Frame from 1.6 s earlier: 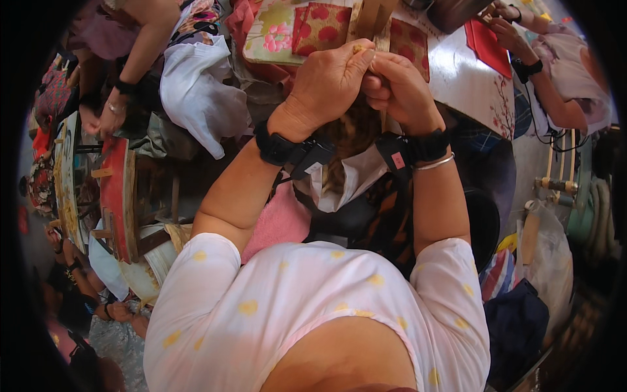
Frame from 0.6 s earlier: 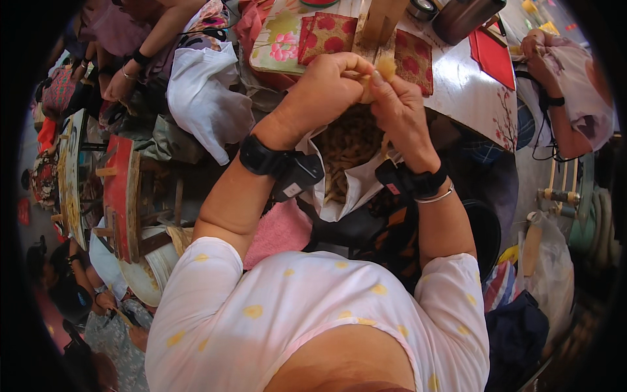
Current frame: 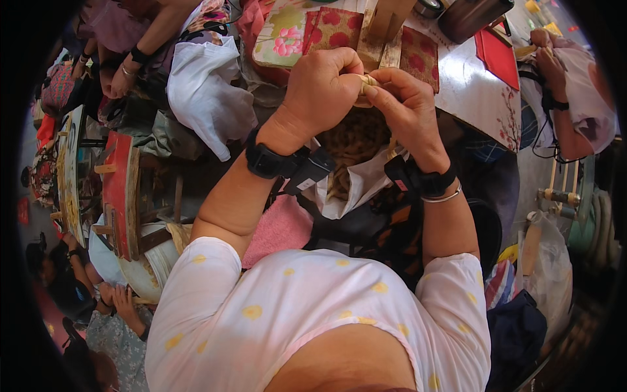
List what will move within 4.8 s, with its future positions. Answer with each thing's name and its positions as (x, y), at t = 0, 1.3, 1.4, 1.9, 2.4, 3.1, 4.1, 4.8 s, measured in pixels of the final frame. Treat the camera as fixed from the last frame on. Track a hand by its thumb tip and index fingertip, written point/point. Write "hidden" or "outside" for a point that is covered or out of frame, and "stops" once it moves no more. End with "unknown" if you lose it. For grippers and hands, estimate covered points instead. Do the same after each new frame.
pale yellow tofu skin strip: (367, 84) (388, 97) (382, 98) (385, 39) (377, 63) (374, 82) (373, 97) (391, 85)
left hand: (354, 78)/(352, 77) (369, 79)/(352, 81) (375, 98)/(360, 96) (373, 41)/(368, 35) (380, 68)/(380, 70) (355, 52)/(364, 49) (362, 77)/(358, 77) (354, 70)/(336, 99)
right hand: (372, 84)/(370, 79) (401, 90)/(395, 94) (396, 90)/(392, 96) (401, 37)/(395, 45) (386, 60)/(373, 72) (371, 89)/(358, 87) (383, 93)/(372, 85) (415, 85)/(402, 90)

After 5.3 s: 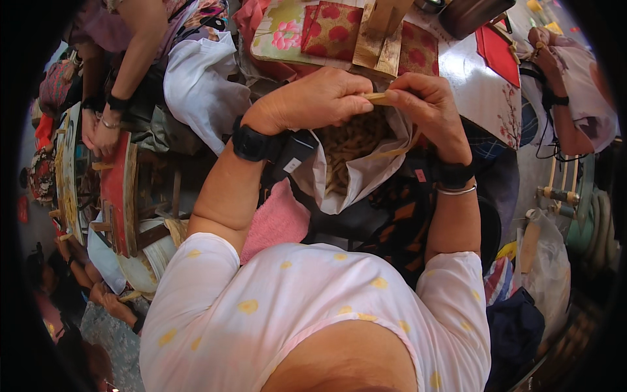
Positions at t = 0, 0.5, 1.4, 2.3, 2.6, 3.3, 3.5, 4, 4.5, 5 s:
pale yellow tofu skin strip: (379, 98) (382, 36) (345, 73) (373, 83) (368, 93) (386, 74) (391, 82) (375, 89) (387, 98) (418, 77)
left hand: (370, 104)/(356, 106) (368, 39)/(363, 32) (284, 5)/(314, 12) (356, 77)/(362, 76) (357, 71)/(354, 72) (359, 58)/(351, 80) (359, 72)/(348, 90) (375, 100)/(371, 92) (372, 109)/(359, 111) (374, 127)/(366, 133)
right hand: (393, 92)/(390, 94) (400, 36)/(400, 38) (367, 80)/(359, 93) (381, 82)/(378, 90) (377, 85)/(371, 84) (410, 82)/(402, 82) (417, 83)/(411, 88) (389, 89)/(384, 89) (408, 97)/(403, 92) (424, 85)/(400, 77)

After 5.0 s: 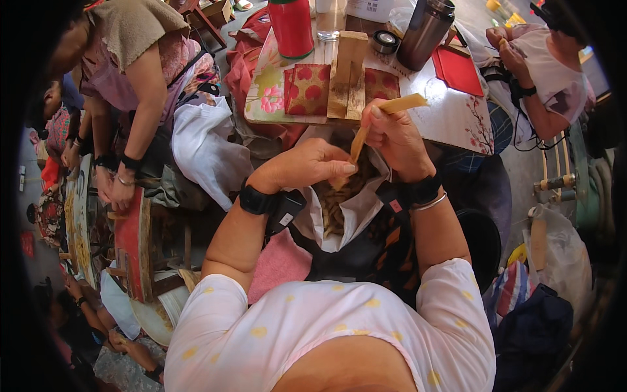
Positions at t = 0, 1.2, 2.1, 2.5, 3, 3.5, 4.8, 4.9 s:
pale yellow tofu skin strip: (377, 113) (335, 124) (341, 134) (341, 132) (344, 131) (346, 121) (356, 106) (348, 84)
left hand: (350, 162)/(346, 170) (327, 121)/(327, 114) (334, 132)/(336, 133) (334, 128)/(334, 130) (331, 127)/(329, 118) (320, 116)/(310, 135) (342, 112)/(337, 108) (338, 87)/(336, 79)
right hand: (383, 117)/(362, 116) (336, 135)/(324, 133) (349, 130)/(350, 139) (343, 128)/(341, 129) (361, 129)/(346, 129) (372, 108)/(362, 118) (368, 108)/(370, 112) (365, 81)/(366, 87)

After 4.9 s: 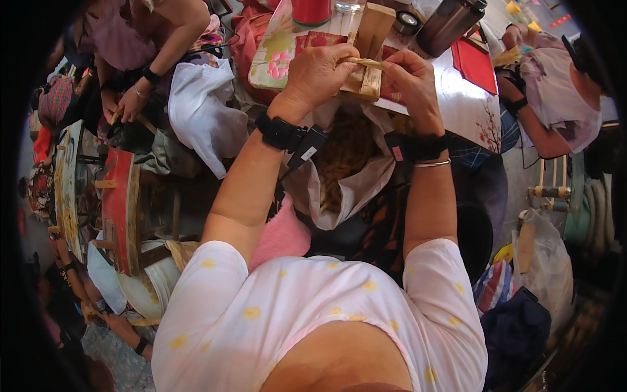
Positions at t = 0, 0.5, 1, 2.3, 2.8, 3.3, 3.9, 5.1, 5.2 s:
pale yellow tofu skin strip: (366, 63) (364, 58) (383, 74) hidden (443, 329) hidden hidden hidden hidden
long pale yellow tofu skin strip: hidden hidden hidden hidden hidden hidden (454, 234) (556, 243) (530, 185)
left hand: (356, 64)/(354, 56) (355, 59)/(352, 53) (328, 58)/(344, 77) (367, 229)/(356, 244) (415, 250)/(397, 256) (409, 244)/(394, 248) (400, 245)/(386, 247) (455, 77)/(498, 108) (416, 70)/(453, 92)
right hand: (385, 63)/(385, 68) (379, 56)/(377, 58) (405, 61)/(381, 61) (364, 255)/(369, 242) (451, 318)/(448, 319) (438, 234)/(435, 232) (473, 238)/(470, 236) (566, 257)/(566, 233) (552, 224)/(551, 209)

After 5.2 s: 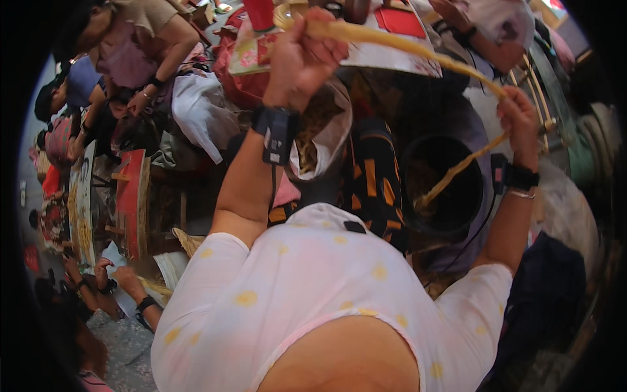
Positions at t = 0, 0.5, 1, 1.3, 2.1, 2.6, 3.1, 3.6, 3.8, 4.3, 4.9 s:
long pale yellow tofu skin strip: (431, 55) (339, 108) (332, 132) (335, 113) (359, 48) (282, 57) (299, 64) (305, 80) (299, 77) (304, 69) (303, 71)
left hand: (293, 19)/(315, 18) (304, 73)/(314, 77) (308, 99)/(317, 104) (316, 80)/(329, 92) (358, 107)/(360, 89) (262, 36)/(284, 41) (288, 58)/(291, 58) (291, 75)/(294, 68) (290, 75)/(291, 72) (289, 72)/(285, 71) (279, 68)/(270, 83)

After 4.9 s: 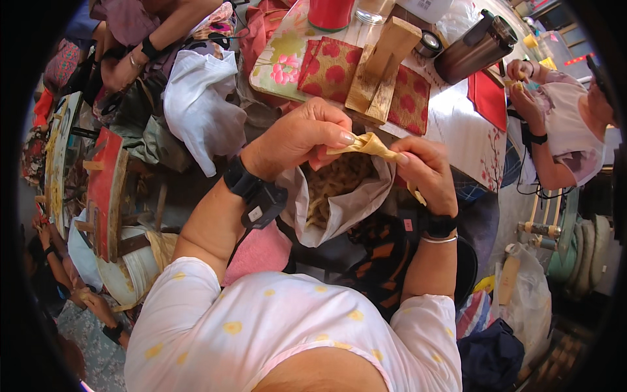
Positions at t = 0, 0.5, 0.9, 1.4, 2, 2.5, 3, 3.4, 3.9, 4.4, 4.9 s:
long pale yellow tofu skin strip: (380, 149) (373, 152) (384, 117) (375, 107) (330, 119) (366, 129) (359, 144) (375, 142) (386, 141) (379, 126) (384, 101)
left hand: (351, 132)/(328, 148) (358, 146)/(355, 124) (359, 115)/(355, 111) (360, 109)/(356, 99) (286, 56)/(306, 73) (356, 133)/(359, 126) (349, 136)/(354, 133) (359, 137)/(361, 126) (355, 123)/(334, 145) (357, 130)/(350, 127) (368, 119)/(357, 106)
right hand: (398, 155)/(388, 157) (383, 154)/(382, 158) (398, 121)/(396, 126) (395, 97)/(394, 101) (348, 133)/(335, 139) (377, 121)/(371, 142) (369, 149)/(367, 138) (391, 142)/(383, 136) (406, 143)/(400, 145) (393, 131)/(394, 130) (398, 105)/(395, 112)

